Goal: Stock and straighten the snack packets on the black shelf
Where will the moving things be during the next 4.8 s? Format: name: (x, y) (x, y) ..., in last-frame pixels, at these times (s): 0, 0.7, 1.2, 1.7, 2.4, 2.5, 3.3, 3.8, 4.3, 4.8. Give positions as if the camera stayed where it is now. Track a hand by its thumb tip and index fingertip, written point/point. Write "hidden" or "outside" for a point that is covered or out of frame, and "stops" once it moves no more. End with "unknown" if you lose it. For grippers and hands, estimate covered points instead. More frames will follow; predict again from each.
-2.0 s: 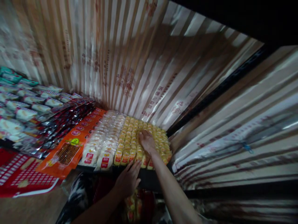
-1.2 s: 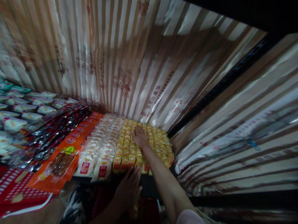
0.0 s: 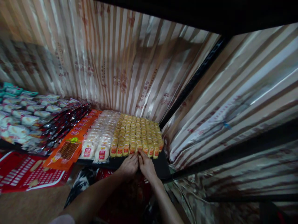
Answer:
left hand: (139, 167)/(141, 159) (139, 165)/(141, 156) (140, 164)/(142, 154) (140, 164)/(141, 155) (145, 171)/(147, 162) (146, 169)/(148, 159) (145, 165)/(147, 156) stops
right hand: (141, 156)/(138, 150) (139, 134)/(138, 130) (139, 133)/(136, 129) (139, 130)/(138, 124) (148, 158)/(144, 150) (148, 159)/(143, 151) (145, 131)/(144, 129) (142, 128)/(141, 127) (143, 123)/(141, 122) (157, 136)/(156, 131)

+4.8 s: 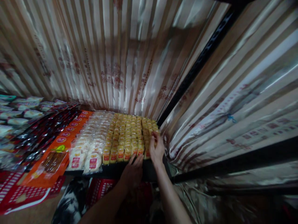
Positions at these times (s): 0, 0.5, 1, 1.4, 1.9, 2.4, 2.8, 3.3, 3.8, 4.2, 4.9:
left hand: (143, 170)/(145, 161) (142, 171)/(145, 163) (149, 171)/(150, 161) (148, 170)/(148, 161) (147, 170)/(149, 160) (148, 170)/(149, 159) (148, 169)/(150, 159) (147, 169)/(149, 159) (148, 170)/(149, 160) (148, 172)/(151, 164) (150, 171)/(152, 160)
right hand: (153, 137)/(152, 131) (149, 162)/(143, 153) (150, 160)/(145, 152) (148, 141)/(144, 139) (148, 136)/(146, 131) (145, 130)/(144, 128) (145, 125)/(143, 124) (145, 120)/(143, 120) (160, 143)/(159, 137) (157, 165)/(155, 153) (154, 155)/(153, 149)

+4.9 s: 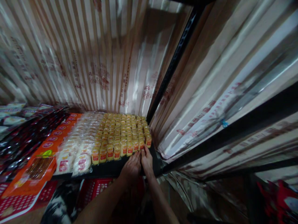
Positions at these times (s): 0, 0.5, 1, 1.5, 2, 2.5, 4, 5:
right hand: (143, 150)/(143, 144) (144, 148)/(143, 145) (144, 148)/(143, 145) (143, 125)/(143, 126) (143, 121)/(142, 124) (139, 121)/(141, 123) (139, 120)/(138, 118) (150, 150)/(151, 143)

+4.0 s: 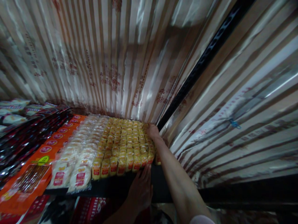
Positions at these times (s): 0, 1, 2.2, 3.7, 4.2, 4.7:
left hand: (151, 185)/(152, 169) (153, 186)/(152, 171) (160, 185)/(162, 171) (159, 184)/(158, 169) stops
right hand: (147, 129)/(146, 126) (160, 168)/(161, 158) (160, 169)/(158, 159) unknown

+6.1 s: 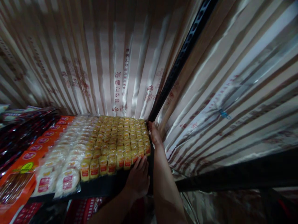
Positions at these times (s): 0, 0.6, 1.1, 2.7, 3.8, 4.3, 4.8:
small yellow snack packet with red label: hidden hidden hidden hidden hidden outside (103, 214)
left hand: (151, 178)/(149, 163) (150, 177)/(152, 166) (150, 179)/(152, 168) unknown
right hand: (154, 122)/(148, 122) (148, 152)/(149, 145) (148, 151)/(148, 145) outside outside/(97, 220) outside/(96, 218) outside/(108, 206)

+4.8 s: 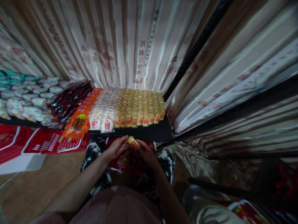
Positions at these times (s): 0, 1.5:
small yellow snack packet with red label: (133, 142) (160, 126)
left hand: (128, 137)/(132, 140) (159, 128)/(160, 123)
right hand: (137, 146)/(135, 141) (162, 129)/(162, 125)

